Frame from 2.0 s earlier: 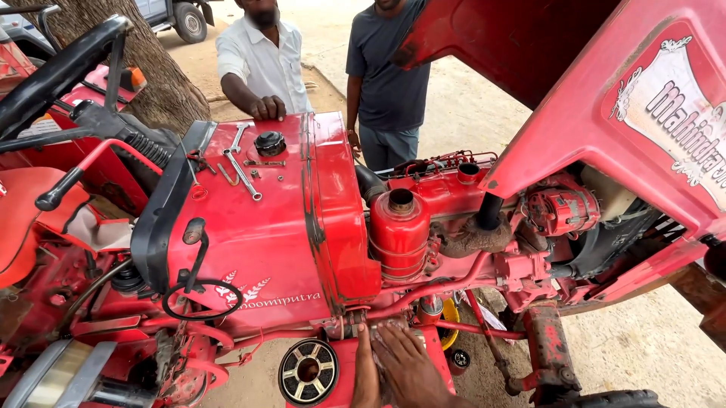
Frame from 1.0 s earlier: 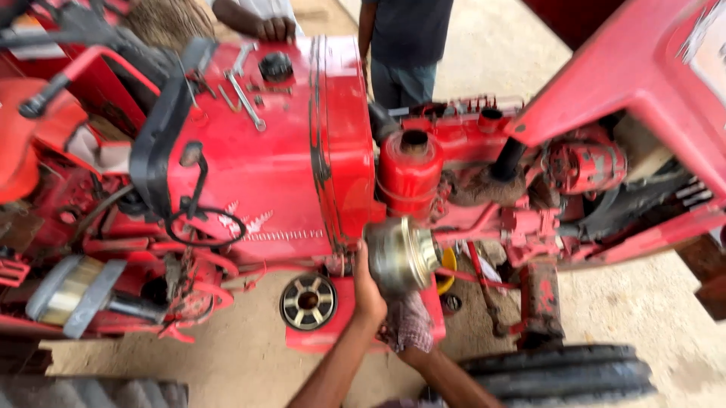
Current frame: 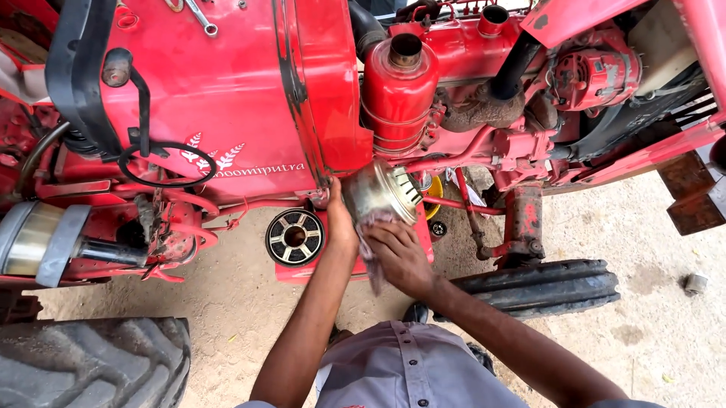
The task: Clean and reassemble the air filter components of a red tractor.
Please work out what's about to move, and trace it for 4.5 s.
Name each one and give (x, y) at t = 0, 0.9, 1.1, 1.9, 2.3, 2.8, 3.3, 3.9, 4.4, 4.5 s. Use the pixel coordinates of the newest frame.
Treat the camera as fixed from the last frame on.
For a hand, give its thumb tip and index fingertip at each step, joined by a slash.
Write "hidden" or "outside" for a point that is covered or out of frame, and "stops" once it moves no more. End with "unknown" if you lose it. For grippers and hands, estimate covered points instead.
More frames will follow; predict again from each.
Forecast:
cylindrical metal air filter canister: (380, 197) (377, 230) (370, 231) (377, 232) (353, 206) (366, 214) (377, 215) (379, 221) (385, 222) (384, 229)
purple patterned rag: (374, 240) (413, 210) (399, 217) (424, 180) (407, 222) (398, 221) (414, 198) (442, 201) (417, 181) (402, 204)
left hand: (331, 178)/(366, 175) (357, 204)/(361, 185) (342, 201)/(346, 195) (330, 197)/(354, 193) (300, 186)/(333, 176) (324, 199)/(344, 189) (323, 195)/(357, 185) (328, 199)/(359, 189) (335, 198)/(364, 191) (336, 201)/(368, 194)
right hand: (380, 254)/(369, 231) (404, 195)/(394, 183) (400, 208)/(392, 195) (434, 194)/(426, 183) (419, 218)/(404, 199) (414, 206)/(405, 187) (420, 199)/(417, 173) (429, 193)/(431, 169) (437, 186)/(420, 171) (422, 205)/(398, 199)

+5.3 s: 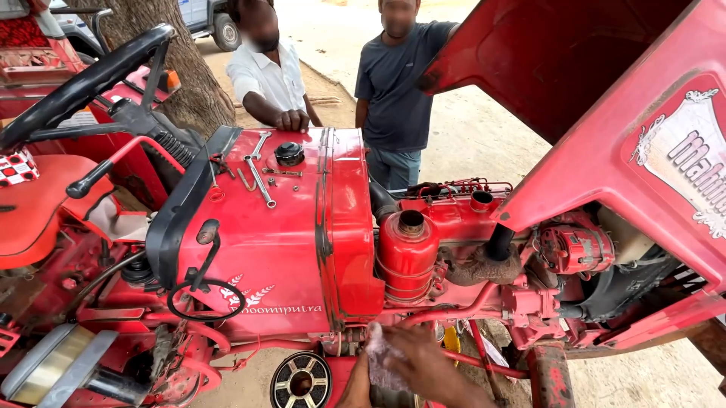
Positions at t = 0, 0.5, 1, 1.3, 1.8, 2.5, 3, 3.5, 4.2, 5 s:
cylindrical metal air filter canister: (391, 383) (394, 370) (388, 368) (385, 370) (387, 363) (387, 364) (395, 379) (392, 366) (397, 369) (401, 366)
purple patterned rag: (382, 356) (388, 348) (384, 345) (379, 346) (381, 341) (374, 332) (383, 358) (387, 357) (393, 358) (394, 359)
left hand: (367, 337)/(389, 338) (365, 330)/(386, 330) (357, 330)/(374, 326) (354, 330)/(371, 324) (354, 327)/(374, 322) (356, 320)/(370, 317) (366, 329)/(377, 327) (373, 323)/(386, 327) (380, 324)/(391, 328) (380, 323)/(389, 326)
right hand: (399, 346)/(400, 318) (423, 241)/(457, 179) (428, 257)/(463, 204) (461, 255)/(430, 237) (452, 273)/(423, 267) (377, 337)/(375, 312) (374, 380)/(372, 340) (470, 263)/(468, 262) (442, 274)/(443, 266) (499, 243)/(460, 213)

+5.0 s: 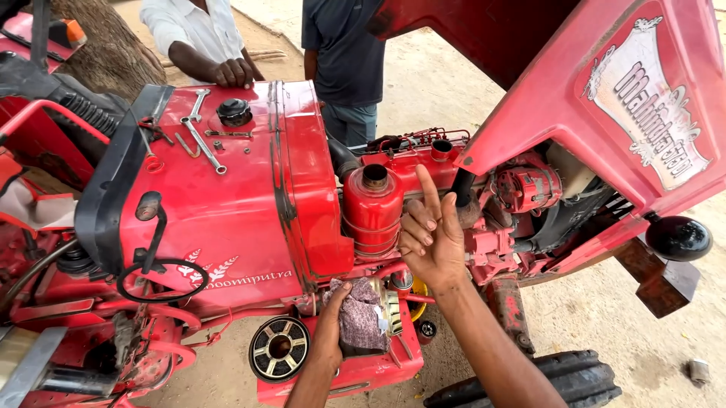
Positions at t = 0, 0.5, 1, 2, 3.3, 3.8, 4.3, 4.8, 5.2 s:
cylindrical metal air filter canister: (369, 323) (365, 328) (359, 331) (366, 332) (362, 340) (366, 332) (366, 328) (365, 325) (361, 330)
purple patterned rag: (362, 317) (357, 323) (352, 323) (358, 325) (352, 337) (359, 325) stops
left hand: (345, 285)/(355, 286) (342, 290)/(356, 291) (336, 291)/(346, 292) (343, 292)/(354, 294) (340, 303)/(353, 300) (343, 298)/(351, 296) (345, 294)/(356, 292) (343, 291)/(351, 290) (350, 297)/(354, 290)
right hand: (459, 196)/(419, 167) (444, 200)/(421, 162) (447, 137)/(480, 141) (395, 232)/(416, 220) (361, 285)/(366, 221) (372, 262)/(371, 229) (440, 189)/(444, 182) (394, 276)/(388, 270) (482, 224)/(449, 161)

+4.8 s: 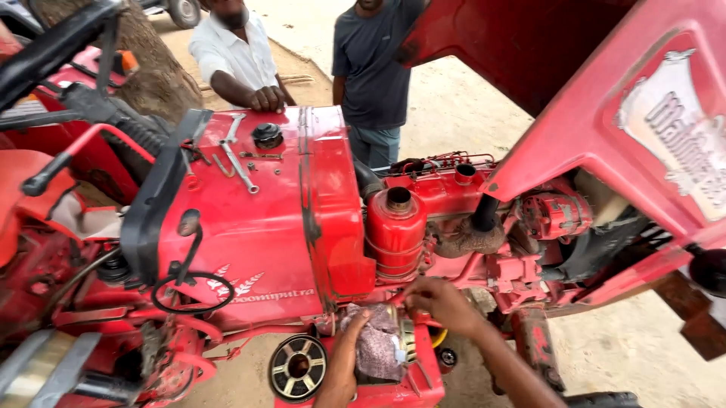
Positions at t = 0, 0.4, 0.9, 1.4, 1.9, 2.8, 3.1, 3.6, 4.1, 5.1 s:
cylindrical metal air filter canister: (385, 349) (381, 354) (384, 354) (388, 354) (390, 374) (353, 300) (379, 335) (362, 299) (377, 344) (390, 355)
purple patterned rag: (378, 342) (377, 346) (376, 349) (376, 335) (374, 340) (354, 328) (349, 327) (397, 367) (370, 302) (444, 389)
left hand: (363, 314)/(371, 312) (370, 319)/(374, 313) (374, 325)/(360, 310) (361, 318)/(367, 315) (362, 322)/(386, 332) (308, 300)/(340, 284) (333, 310)/(362, 300) (319, 291)/(349, 281) (345, 308)/(359, 302) (407, 392)/(415, 348)
right hand: (415, 301)/(409, 294) (507, 250)/(473, 188) (415, 297)/(422, 271) (369, 317)/(364, 302) (375, 332)/(372, 321) (366, 329)/(359, 312) (351, 327)/(348, 314) (395, 363)/(387, 353) (378, 300)/(371, 286) (448, 368)/(435, 367)

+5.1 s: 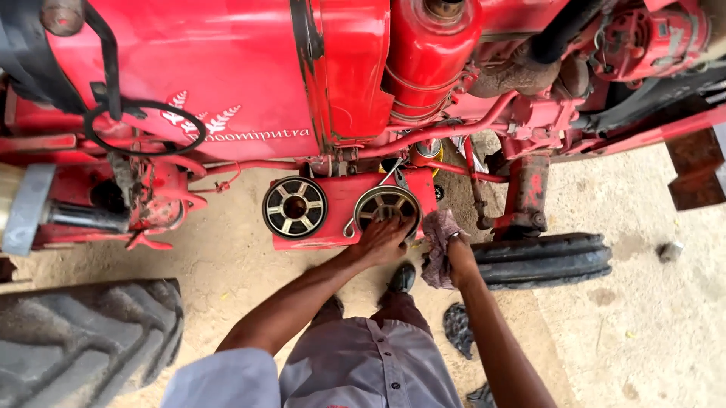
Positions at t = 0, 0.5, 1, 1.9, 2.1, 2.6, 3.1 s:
purple patterned rag: (439, 245) (437, 214) (402, 207) (372, 215) (365, 220) (371, 224) (404, 212)
left hand: (401, 248)/(414, 208) (396, 228)/(408, 205) (402, 209)/(389, 193) (354, 227)/(353, 217) (353, 224)/(358, 219) (360, 219)/(357, 209) (359, 220)/(355, 206)
right hand: (445, 227)/(432, 225) (438, 200)/(425, 201) (400, 203)/(387, 205) (370, 216)/(366, 208) (368, 236)/(366, 232) (382, 234)/(371, 223) (414, 240)/(410, 225)

